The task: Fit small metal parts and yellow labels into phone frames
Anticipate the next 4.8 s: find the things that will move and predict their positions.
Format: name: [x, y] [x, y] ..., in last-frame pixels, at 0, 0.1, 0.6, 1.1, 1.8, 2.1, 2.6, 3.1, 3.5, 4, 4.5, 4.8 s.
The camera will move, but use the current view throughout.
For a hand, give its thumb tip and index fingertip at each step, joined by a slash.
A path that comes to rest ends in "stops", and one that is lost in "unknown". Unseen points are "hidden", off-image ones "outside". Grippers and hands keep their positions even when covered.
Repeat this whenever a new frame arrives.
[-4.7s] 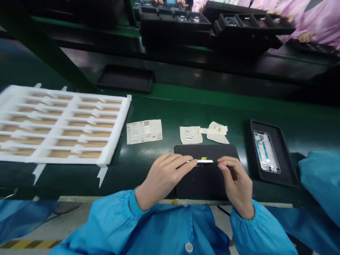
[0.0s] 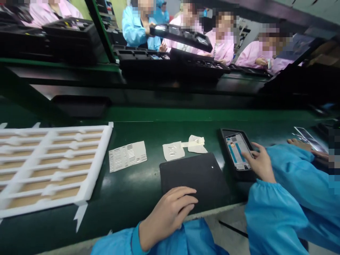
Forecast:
silver phone frame with blue strips: hidden [243, 153] [185, 203] [169, 210] [149, 186] [135, 187] [133, 191] [138, 188] [163, 180] [164, 180] [171, 177] [171, 175]
shallow black plastic tray: [240, 156] [240, 156] [240, 156] [200, 103] [145, 109] stops
left hand: [193, 205]/[200, 202] [193, 200]/[197, 190] [186, 188]/[189, 196] [176, 200]/[178, 210] [154, 183]/[158, 180] [142, 177]/[146, 177] [142, 179]/[147, 179] [144, 180]/[145, 179] [160, 184]/[154, 186] [163, 177]/[166, 177] stops

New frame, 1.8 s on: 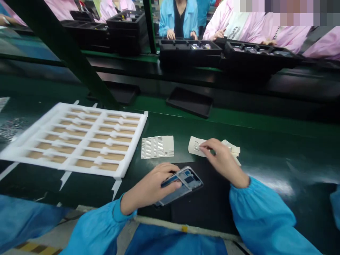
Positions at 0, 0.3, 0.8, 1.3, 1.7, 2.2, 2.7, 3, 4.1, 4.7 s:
silver phone frame with blue strips: [178, 186] [163, 180] [162, 183] [166, 182] [191, 183] [194, 185] [201, 184] [201, 182] [179, 200] [153, 187]
left hand: [181, 183]/[184, 181] [169, 172]/[171, 171] [169, 174]/[171, 174] [170, 175]/[170, 173] [186, 185]/[180, 185] [193, 181]/[195, 182] [194, 183]/[196, 185] [192, 183]/[195, 182] [177, 187]/[185, 185] [160, 172]/[162, 176]
right hand: [201, 147]/[199, 149] [169, 148]/[168, 151] [171, 150]/[172, 152] [185, 145]/[186, 145] [208, 170]/[206, 161] [202, 177]/[199, 167] [212, 185]/[211, 187] [213, 184]/[210, 186] [195, 172]/[191, 167] [168, 155]/[166, 157]

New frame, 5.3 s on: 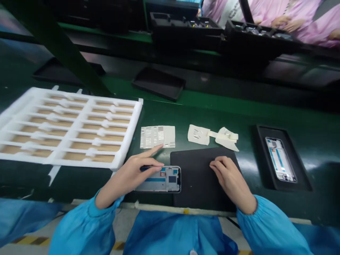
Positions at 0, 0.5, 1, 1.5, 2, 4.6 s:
silver phone frame with blue strips: [158, 179] [201, 165] [201, 166] [186, 170] [184, 169] outside
left hand: [162, 166]/[165, 167] [187, 166]/[196, 163] [187, 168]/[196, 164] [183, 171]/[188, 168] [180, 171]/[187, 168] [184, 179]/[190, 179]
right hand: [214, 167]/[211, 167] [213, 168]/[212, 168] [222, 167]/[219, 169] [196, 169]/[190, 170] [195, 171]/[186, 168] [273, 155]/[292, 147]

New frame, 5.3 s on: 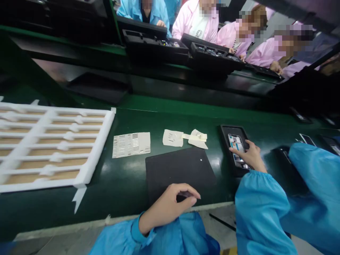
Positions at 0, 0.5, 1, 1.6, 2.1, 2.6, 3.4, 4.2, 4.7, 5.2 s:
silver phone frame with blue strips: [239, 151] [235, 150] [136, 187] [134, 182] [133, 183] [170, 180] [179, 176] [179, 176] [170, 175] [153, 190]
left hand: [197, 199]/[201, 200] [193, 182]/[190, 164] [137, 179]/[131, 187] [143, 171]/[138, 178] [143, 172]/[138, 180] [161, 180]/[167, 175] [172, 176]/[177, 177] [169, 178]/[173, 180] [169, 181]/[177, 175] [151, 178]/[158, 175]
right hand: [229, 148]/[244, 142] [232, 149]/[243, 140] [151, 143]/[149, 146] [148, 149]/[145, 153] [153, 137]/[156, 139] [179, 179]/[174, 180] [184, 176]/[185, 177] [187, 177]/[184, 179] [187, 180]/[179, 175] [167, 158]/[164, 153]

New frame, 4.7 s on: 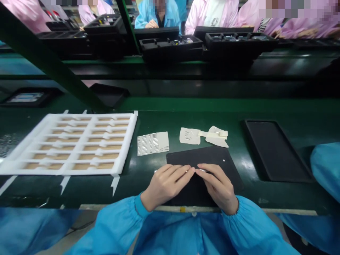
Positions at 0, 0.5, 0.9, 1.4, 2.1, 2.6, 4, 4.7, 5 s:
silver phone frame with blue strips: [187, 171] [171, 183] [148, 184] [149, 184] [185, 170] [180, 176] [180, 181] stops
left hand: [185, 176]/[194, 171] [169, 172]/[176, 170] [153, 170]/[157, 170] [153, 170]/[157, 170] [179, 169]/[187, 167] [175, 178]/[182, 172] [177, 182]/[183, 180] stops
right hand: [205, 177]/[195, 171] [183, 154]/[179, 149] [160, 148]/[159, 152] [163, 139]/[162, 142] [199, 162]/[200, 160] [190, 175]/[188, 175] [194, 186]/[182, 183] [190, 183]/[182, 184] [190, 184]/[179, 182]

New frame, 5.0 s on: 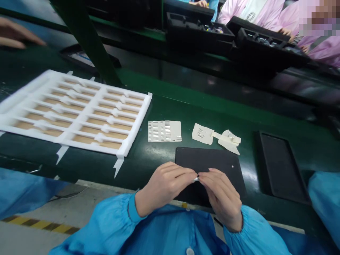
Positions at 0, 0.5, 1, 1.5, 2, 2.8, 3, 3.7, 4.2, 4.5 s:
silver phone frame with blue strips: [195, 179] [195, 177] [202, 175] [199, 186] [201, 174] [201, 174] [198, 176] stops
left hand: [192, 179]/[197, 178] [192, 177]/[197, 177] [189, 175]/[200, 172] [179, 183]/[191, 181] [186, 173]/[196, 170] [189, 174]/[197, 170] [189, 175]/[197, 173] stops
right hand: [205, 183]/[197, 180] [203, 184]/[196, 180] [254, 175]/[246, 168] [212, 162]/[210, 162] [232, 162]/[228, 155] [227, 173]/[227, 174] [210, 177]/[209, 177] [202, 180]/[197, 177] [203, 188]/[195, 182] [204, 181]/[199, 179]

